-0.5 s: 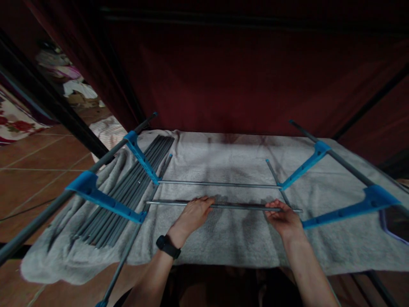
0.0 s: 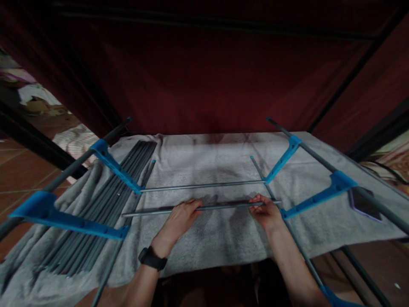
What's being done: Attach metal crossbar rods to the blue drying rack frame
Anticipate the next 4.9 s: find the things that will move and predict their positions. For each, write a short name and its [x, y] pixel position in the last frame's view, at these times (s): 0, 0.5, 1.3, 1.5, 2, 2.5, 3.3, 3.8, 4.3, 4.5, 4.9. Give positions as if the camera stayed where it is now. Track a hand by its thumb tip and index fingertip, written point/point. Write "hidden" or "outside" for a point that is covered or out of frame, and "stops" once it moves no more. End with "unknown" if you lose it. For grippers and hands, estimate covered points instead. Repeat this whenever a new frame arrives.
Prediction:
left hand: [199, 211]/[202, 211] [199, 212]/[202, 211] [200, 213]/[203, 210] [200, 212]/[203, 211] [200, 210]/[203, 210] [208, 213]/[211, 210] [205, 214]/[210, 209] [200, 216]/[208, 210] [192, 221]/[205, 210] [195, 223]/[207, 211] [201, 222]/[210, 213]
right hand: [257, 199]/[261, 196] [255, 199]/[260, 196] [254, 199]/[259, 197] [254, 199]/[258, 197] [253, 197]/[255, 197] [250, 196]/[252, 197] [247, 197]/[249, 197] [247, 197]/[248, 199] unknown

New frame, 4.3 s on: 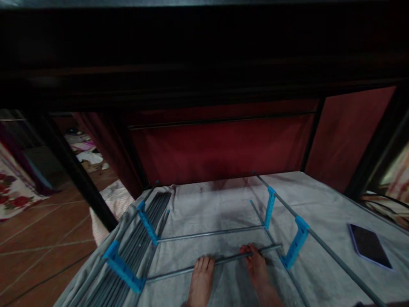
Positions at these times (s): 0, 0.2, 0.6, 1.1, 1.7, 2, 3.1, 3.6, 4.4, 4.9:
gray metal crossbar rod: [217, 261] [217, 264] [219, 263] [219, 264] [218, 264] [219, 265] [221, 257] [215, 255] [215, 253] [218, 256]
left hand: [202, 274]/[214, 261] [205, 277]/[216, 262] [210, 274]/[218, 265] [207, 272]/[215, 266] [187, 274]/[193, 269] [176, 274]/[182, 269] [165, 264]/[156, 266] [169, 264]/[167, 260] [173, 261]/[174, 259] [182, 255]/[181, 258]

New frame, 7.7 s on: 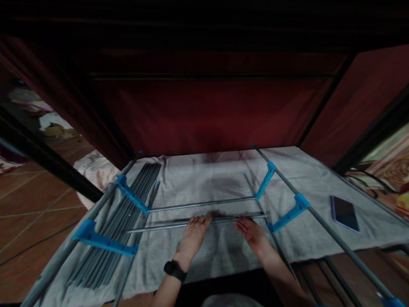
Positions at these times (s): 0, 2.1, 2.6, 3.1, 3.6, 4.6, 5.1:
gray metal crossbar rod: [201, 222] [205, 227] [209, 229] [208, 229] [206, 225] [208, 227] [209, 225]
left hand: [199, 228]/[211, 221] [162, 230]/[157, 237] [163, 233]/[159, 238] [162, 235]/[161, 235] [162, 233]/[160, 235] [163, 232]/[163, 232] [173, 228]/[171, 234]

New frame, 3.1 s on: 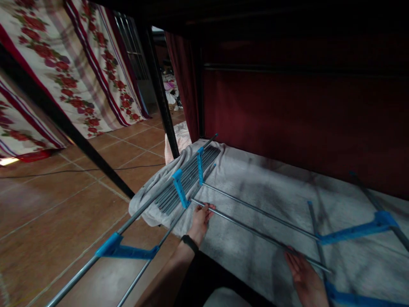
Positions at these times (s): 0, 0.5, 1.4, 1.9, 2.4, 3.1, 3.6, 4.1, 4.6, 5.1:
left hand: [208, 205]/[207, 205] [207, 204]/[206, 204] [209, 204]/[209, 204] [217, 206]/[215, 210] [226, 216]/[229, 212] [218, 212]/[224, 211] [216, 212]/[221, 209] [218, 213]/[221, 211] [217, 212]/[221, 210] [214, 211]/[220, 208]

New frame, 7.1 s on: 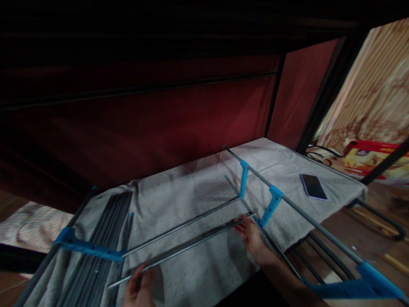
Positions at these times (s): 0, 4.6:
gray metal crossbar rod: [195, 242] [199, 249]
left hand: [148, 270]/[142, 269] [145, 277]/[144, 280]
right hand: [242, 216]/[242, 220] [242, 228]/[242, 226]

